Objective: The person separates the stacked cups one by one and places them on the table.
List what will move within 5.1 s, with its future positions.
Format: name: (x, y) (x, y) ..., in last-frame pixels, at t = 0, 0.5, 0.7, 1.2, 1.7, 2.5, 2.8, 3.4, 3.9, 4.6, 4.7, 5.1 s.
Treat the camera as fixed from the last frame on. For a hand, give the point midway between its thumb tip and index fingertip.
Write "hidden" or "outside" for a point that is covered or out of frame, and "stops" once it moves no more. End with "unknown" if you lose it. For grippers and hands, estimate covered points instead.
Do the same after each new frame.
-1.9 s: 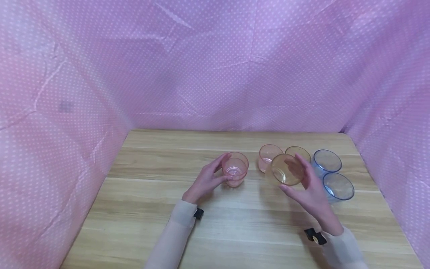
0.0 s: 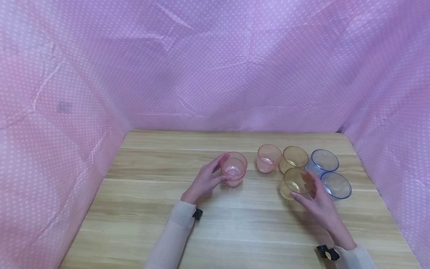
right hand: (300, 183) (302, 184) (302, 184) (303, 183) (307, 179) (278, 176) (264, 173) (240, 168) (235, 163) stops

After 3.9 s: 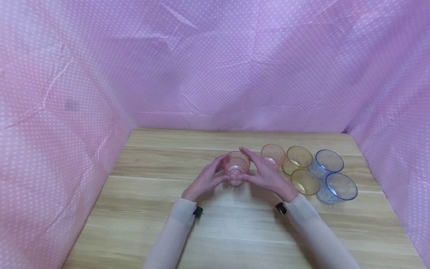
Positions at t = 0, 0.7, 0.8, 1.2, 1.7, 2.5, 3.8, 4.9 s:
clear pink cup: (236, 166) (237, 165) (237, 165) (237, 165) (237, 165) (237, 163) (243, 158) (262, 165)
right hand: (238, 163) (237, 163) (237, 163) (236, 165) (237, 164) (237, 164) (243, 159) (262, 167)

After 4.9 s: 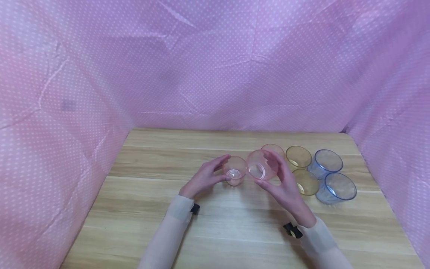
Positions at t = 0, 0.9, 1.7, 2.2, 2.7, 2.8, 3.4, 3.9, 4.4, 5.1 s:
clear pink cup: (261, 166) (268, 177) (266, 184) (267, 184) (271, 183) stops
clear pink cup: (234, 171) (235, 171) (235, 171) (235, 171) (235, 171) (234, 171) (234, 171) (234, 171) (237, 164) (244, 158)
left hand: (229, 168) (228, 168) (227, 168) (228, 168) (228, 168) (228, 168) (230, 169) (233, 169) (236, 160) (242, 152)
right hand: (261, 168) (269, 180) (267, 184) (268, 184) (273, 182) (273, 182) (278, 174) (274, 164) (274, 163) (273, 160)

